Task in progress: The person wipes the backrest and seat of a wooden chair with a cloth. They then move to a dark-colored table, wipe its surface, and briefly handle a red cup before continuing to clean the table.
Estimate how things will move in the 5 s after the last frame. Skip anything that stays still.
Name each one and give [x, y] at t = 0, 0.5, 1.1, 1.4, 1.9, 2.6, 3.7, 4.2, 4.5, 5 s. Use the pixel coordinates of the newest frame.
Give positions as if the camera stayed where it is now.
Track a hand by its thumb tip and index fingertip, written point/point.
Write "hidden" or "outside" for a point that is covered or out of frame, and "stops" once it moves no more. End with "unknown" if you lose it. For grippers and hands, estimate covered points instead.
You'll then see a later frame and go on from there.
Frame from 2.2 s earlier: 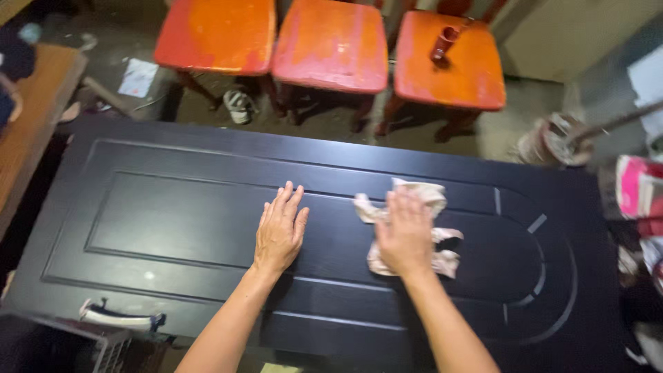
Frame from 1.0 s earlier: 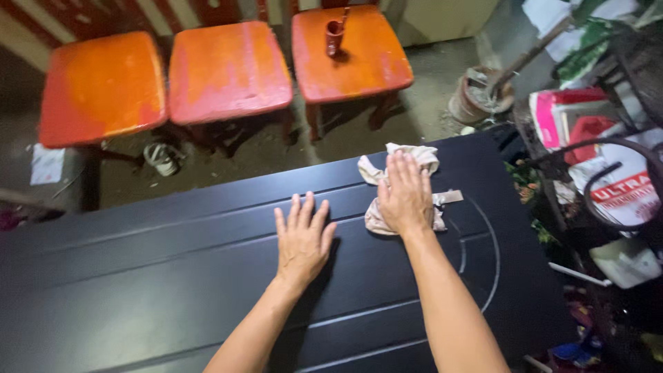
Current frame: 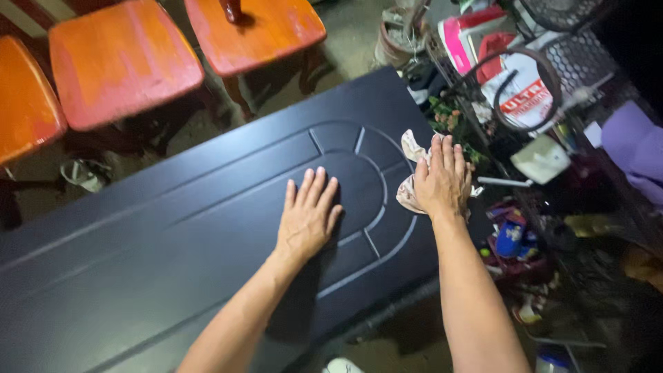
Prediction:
pale pink cleaning cloth: [433, 174] [393, 235] [245, 345] outside outside outside [120, 293] [71, 313] outside outside
left hand: [340, 209]/[334, 179] [316, 261]/[310, 231] [202, 337]/[186, 310] [135, 368]/[116, 345] outside outside [29, 352]/[7, 335] [12, 359]/outside outside outside
right hand: [422, 161]/[438, 137] [364, 231]/[371, 202] [212, 359]/[204, 324] outside/[138, 371] outside outside [99, 295]/[102, 265] [50, 325]/[38, 297] outside outside

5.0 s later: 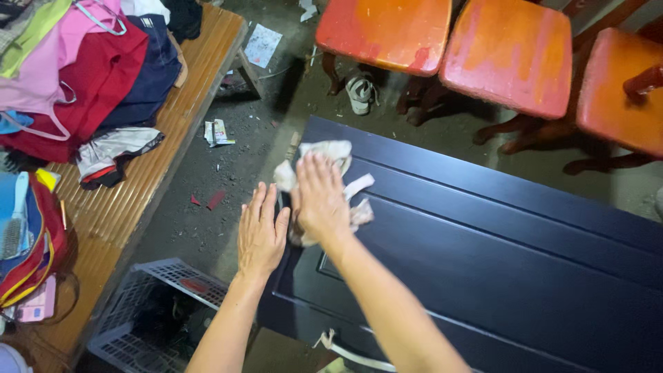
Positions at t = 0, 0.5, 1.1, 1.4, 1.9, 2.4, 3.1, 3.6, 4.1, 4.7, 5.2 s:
pale pink cleaning cloth: [323, 192] [430, 241] [366, 243] [302, 243] [454, 265] [570, 273] [335, 221] [386, 283] [565, 344] [415, 296] [608, 322]
left hand: [286, 211]/[271, 186] [353, 222]/[346, 194] [291, 234]/[282, 206] [272, 242]/[264, 214] [404, 243]/[403, 211] [399, 241]/[399, 207] [270, 240]/[257, 213] [347, 233]/[342, 202] [430, 268]/[439, 236] [428, 266]/[427, 221] [525, 265]/[510, 225]
right hand: [296, 189]/[302, 159] [409, 231]/[426, 205] [342, 234]/[357, 209] [275, 248]/[275, 213] [429, 250]/[449, 224] [553, 244]/[587, 231] [303, 214]/[310, 183] [354, 300]/[364, 253] [521, 311]/[572, 295] [371, 288]/[394, 252] [582, 300]/[618, 283]

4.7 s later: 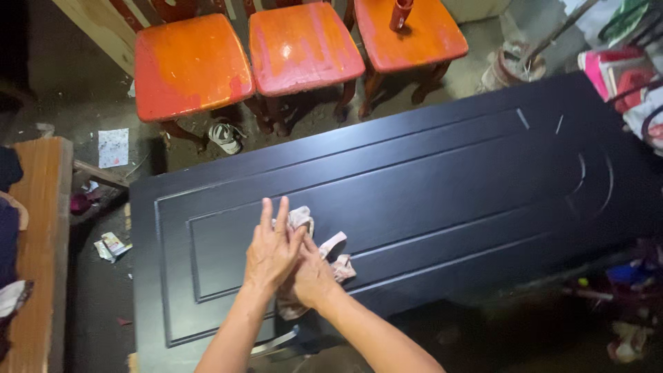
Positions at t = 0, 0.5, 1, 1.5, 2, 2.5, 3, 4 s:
pale pink cleaning cloth: [310, 259] [468, 182] [481, 175] [478, 183] [462, 146] [438, 153] [499, 121] [428, 136]
left hand: [305, 230]/[283, 198] [385, 182]/[355, 161] [445, 169]/[416, 150] [437, 163]/[441, 138] [412, 143]/[410, 125] [387, 145]/[390, 126] [370, 142]/[370, 122] [300, 169]/[293, 152]
right hand: [273, 277]/[268, 237] [444, 179]/[455, 151] [455, 179]/[465, 149] [453, 187]/[460, 157] [436, 143]/[449, 117] [419, 157]/[413, 134] [474, 114]/[484, 95] [414, 137]/[406, 120]

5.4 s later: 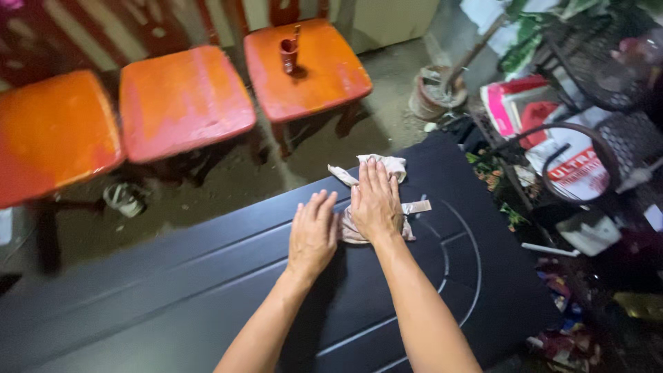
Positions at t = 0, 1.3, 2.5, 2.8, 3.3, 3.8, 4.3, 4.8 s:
pale pink cleaning cloth: [377, 199] [524, 283] [258, 304] [389, 257] [295, 332] outside [228, 330] [347, 262]
left hand: [337, 216]/[332, 194] [493, 324]/[499, 301] [217, 312]/[203, 288] [229, 327]/[215, 302] outside/[145, 357] outside [166, 353]/[149, 333] [202, 327]/[183, 306]
right hand: [355, 188]/[366, 162] [498, 270]/[530, 259] [223, 310]/[218, 278] [361, 254]/[373, 220] [261, 338]/[254, 297] outside [211, 359]/[195, 320] [316, 274]/[332, 232]

